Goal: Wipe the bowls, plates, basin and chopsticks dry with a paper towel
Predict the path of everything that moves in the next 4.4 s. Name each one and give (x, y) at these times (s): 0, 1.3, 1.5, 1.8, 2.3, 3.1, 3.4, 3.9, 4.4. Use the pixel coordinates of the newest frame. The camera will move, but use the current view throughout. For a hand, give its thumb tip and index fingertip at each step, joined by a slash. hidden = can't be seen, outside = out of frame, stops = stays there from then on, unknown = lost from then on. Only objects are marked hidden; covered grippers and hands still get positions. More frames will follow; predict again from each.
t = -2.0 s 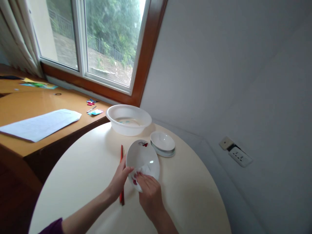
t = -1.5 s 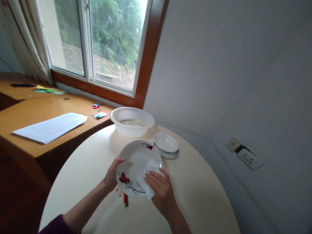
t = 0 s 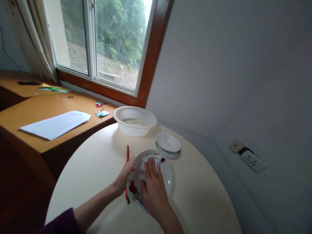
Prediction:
white plate with red flower pattern: (149, 178) (139, 161) (143, 166) (147, 175) (152, 185) (151, 181) (149, 178) (143, 167) (142, 165)
white paper towel: (150, 163) (143, 174) (135, 177) (132, 177) (138, 166) (154, 163) (144, 173) (165, 176) (171, 171)
left hand: (137, 167)/(142, 160) (124, 154)/(128, 153) (128, 156)/(133, 157) (133, 156)/(142, 161) (133, 160)/(138, 167) (141, 164)/(148, 164) (137, 161)/(145, 163) (131, 154)/(137, 153) (132, 158)/(136, 156)
right hand: (142, 181)/(143, 164) (139, 191)/(135, 181) (132, 196)/(125, 184) (122, 204)/(122, 180) (125, 196)/(128, 170) (147, 182)/(145, 164) (141, 195)/(132, 189) (165, 174)/(168, 184) (178, 166)/(172, 163)

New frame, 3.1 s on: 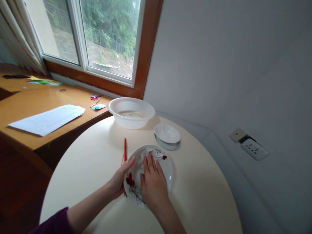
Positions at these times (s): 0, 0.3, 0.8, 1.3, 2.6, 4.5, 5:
white plate with red flower pattern: (148, 174) (146, 171) (140, 160) (139, 158) (147, 176) (146, 197) (142, 185)
white paper towel: (152, 155) (140, 167) (163, 168) (170, 163) (165, 189) hidden hidden
left hand: (137, 157)/(145, 157) (133, 155)/(142, 156) (126, 148)/(133, 146) (127, 151)/(133, 149) (148, 170)/(144, 164) (144, 166)/(138, 165) (136, 156)/(127, 159)
right hand: (144, 174)/(143, 157) (137, 189)/(128, 183) (163, 167)/(165, 176) (177, 158)/(170, 154) (161, 199)/(167, 179) unknown

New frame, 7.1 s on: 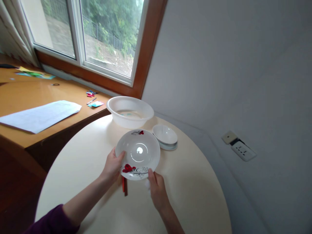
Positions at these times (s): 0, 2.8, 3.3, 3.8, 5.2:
white plate with red flower pattern: (138, 155) (164, 133) (164, 133) (163, 133) hidden
white paper towel: (148, 184) (174, 153) (174, 152) (174, 151) hidden
left hand: (127, 151)/(126, 146) (133, 154)/(134, 158) stops
right hand: (148, 168)/(142, 180) (171, 139)/(171, 142) unknown

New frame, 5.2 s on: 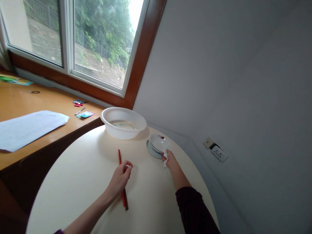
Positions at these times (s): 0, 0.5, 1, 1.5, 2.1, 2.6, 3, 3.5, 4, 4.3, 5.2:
white paper towel: hidden hidden (163, 179) (159, 183) (160, 185) (160, 185) (159, 183) (153, 181) (157, 176) (159, 173) (166, 186)
dark brown chopstick: hidden hidden (124, 183) (121, 181) (124, 178) (124, 178) (126, 179) (140, 175) (149, 183) (149, 182) (166, 182)
left hand: (132, 166)/(132, 169) (132, 165)/(132, 169) (122, 164)/(118, 170) (122, 171)/(119, 171) (125, 170)/(123, 170) (126, 171)/(123, 171) (128, 172)/(125, 178) (144, 167)/(140, 174) (152, 181)/(150, 187) (150, 179)/(149, 185) (159, 188)/(154, 198)

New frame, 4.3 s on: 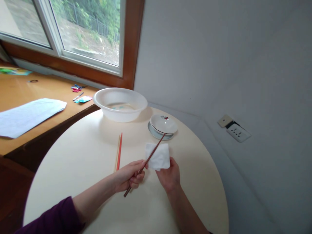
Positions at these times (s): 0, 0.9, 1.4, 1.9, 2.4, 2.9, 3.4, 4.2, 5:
white paper towel: (158, 156) (165, 170) (160, 171) (178, 161) (176, 160) (180, 161) (180, 160) (151, 166) (153, 169)
dark brown chopstick: (145, 165) (165, 165) (162, 167) (159, 180) (160, 178) (159, 176) (158, 164) (126, 149) (147, 161)
left hand: (147, 162)/(145, 168) (156, 172)/(151, 181) (157, 173)/(148, 183) (159, 182)/(150, 189) (157, 184)/(149, 190) (155, 180)/(148, 190) (146, 164)/(146, 169) (135, 150)/(136, 156) (147, 165)/(148, 171)
right hand: (164, 154)/(161, 153) (167, 156)/(171, 166) (164, 154)/(169, 165) (183, 150)/(188, 160) (191, 147)/(185, 154) (185, 147)/(183, 157) (183, 147)/(181, 157) (153, 154)/(155, 167) (155, 153)/(151, 157)

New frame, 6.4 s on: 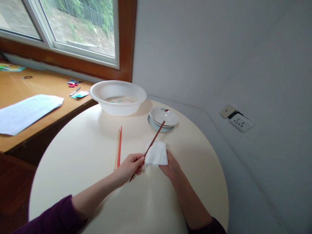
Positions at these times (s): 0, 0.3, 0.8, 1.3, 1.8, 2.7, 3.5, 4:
white paper towel: (156, 154) (155, 152) (150, 157) (162, 153) (179, 144) (183, 144) stops
dark brown chopstick: (148, 150) (147, 149) (150, 151) (158, 152) (158, 155) (156, 160) (158, 164) (159, 167)
left hand: (149, 157)/(143, 165) (147, 157)/(144, 164) (146, 164)/(148, 167) (146, 162)/(146, 169) (148, 164)/(149, 170) (149, 168)/(149, 173) (154, 173)/(149, 179) (156, 174)/(151, 181)
right hand: (157, 150)/(154, 146) (156, 152)/(153, 147) (147, 159)/(149, 155) (158, 150)/(162, 152) (176, 144)/(179, 143) (180, 143)/(178, 141) (184, 143)/(187, 143) (185, 143)/(186, 140)

